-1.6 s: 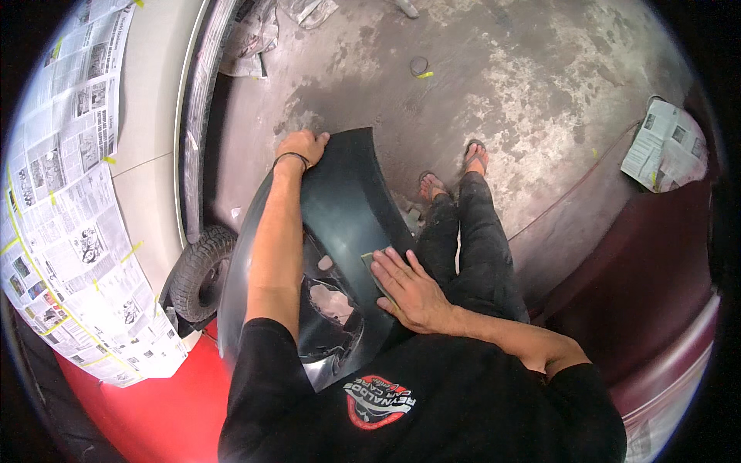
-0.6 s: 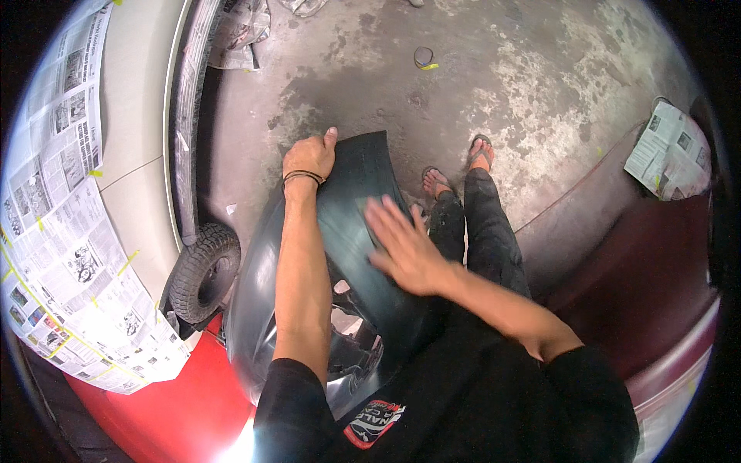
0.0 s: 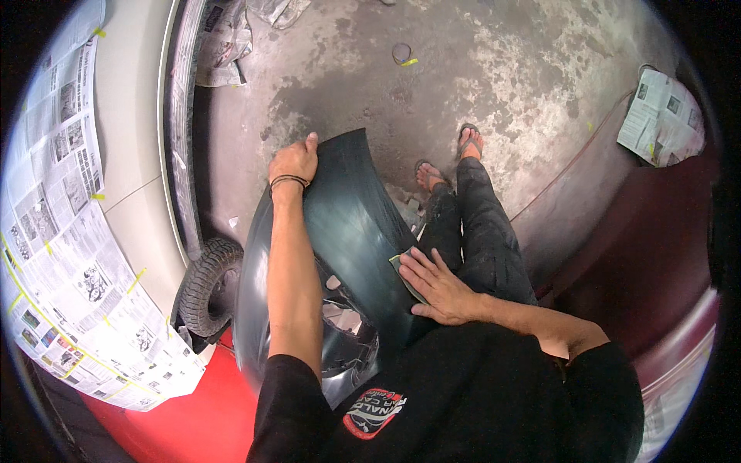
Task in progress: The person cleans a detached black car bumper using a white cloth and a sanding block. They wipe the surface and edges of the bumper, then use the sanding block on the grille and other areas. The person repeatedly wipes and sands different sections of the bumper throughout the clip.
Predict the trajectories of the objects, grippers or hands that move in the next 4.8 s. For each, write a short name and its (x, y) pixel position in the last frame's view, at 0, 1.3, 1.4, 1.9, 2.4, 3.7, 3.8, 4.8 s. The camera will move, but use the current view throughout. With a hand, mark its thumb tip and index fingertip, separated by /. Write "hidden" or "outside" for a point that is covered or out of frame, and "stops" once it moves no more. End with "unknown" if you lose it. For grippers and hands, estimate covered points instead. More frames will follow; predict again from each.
gray-green sanding block: (406, 273) (391, 255) (387, 309) (423, 265) hidden hidden hidden (343, 359)
left hand: (311, 135)/(302, 151) (365, 159)/(352, 142) (400, 199)/(387, 180) (339, 346)/(334, 319) (270, 358)/(242, 349) (281, 344)/(252, 333) (281, 343)/(252, 332) (283, 357)/(258, 347)
right hand: (407, 301)/(395, 259) (394, 295)/(393, 255) (396, 333)/(386, 296) (411, 304)/(409, 268) (401, 312)/(396, 280) (362, 369)/(381, 339) (354, 377)/(372, 349) (343, 374)/(339, 359)

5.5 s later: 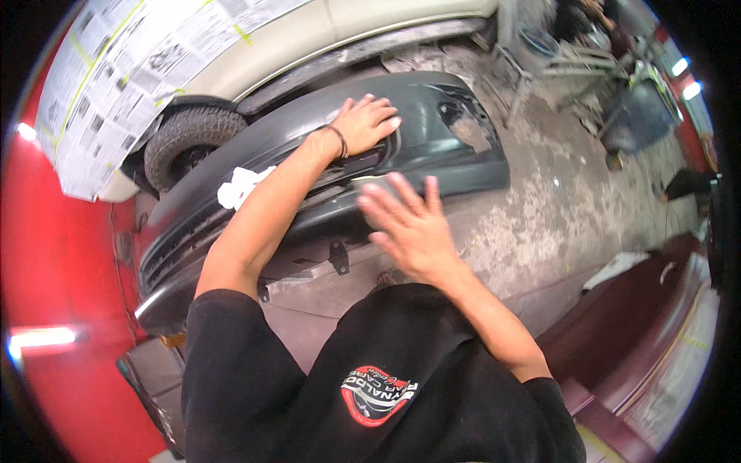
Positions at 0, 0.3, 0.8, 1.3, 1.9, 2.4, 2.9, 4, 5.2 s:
gray-green sanding block: (370, 189) (496, 170) (391, 243) (279, 237) (197, 255) hidden hidden hidden hidden
left hand: (395, 128)/(388, 110) (402, 248)/(407, 210) (374, 260)/(364, 228) (300, 215)/(266, 237) (211, 257)/(194, 247) (161, 286)/(154, 282) (155, 301)/(146, 296) (253, 225)/(229, 221) (278, 228)/(248, 216)
right hand: (376, 238)/(365, 199) (514, 153)/(487, 154) (415, 162)/(404, 179) (347, 192)/(338, 183) (350, 192)/(367, 186) (339, 192)/(357, 186) (352, 190)/(367, 183) (539, 263)/(537, 266) (518, 284)/(513, 291)

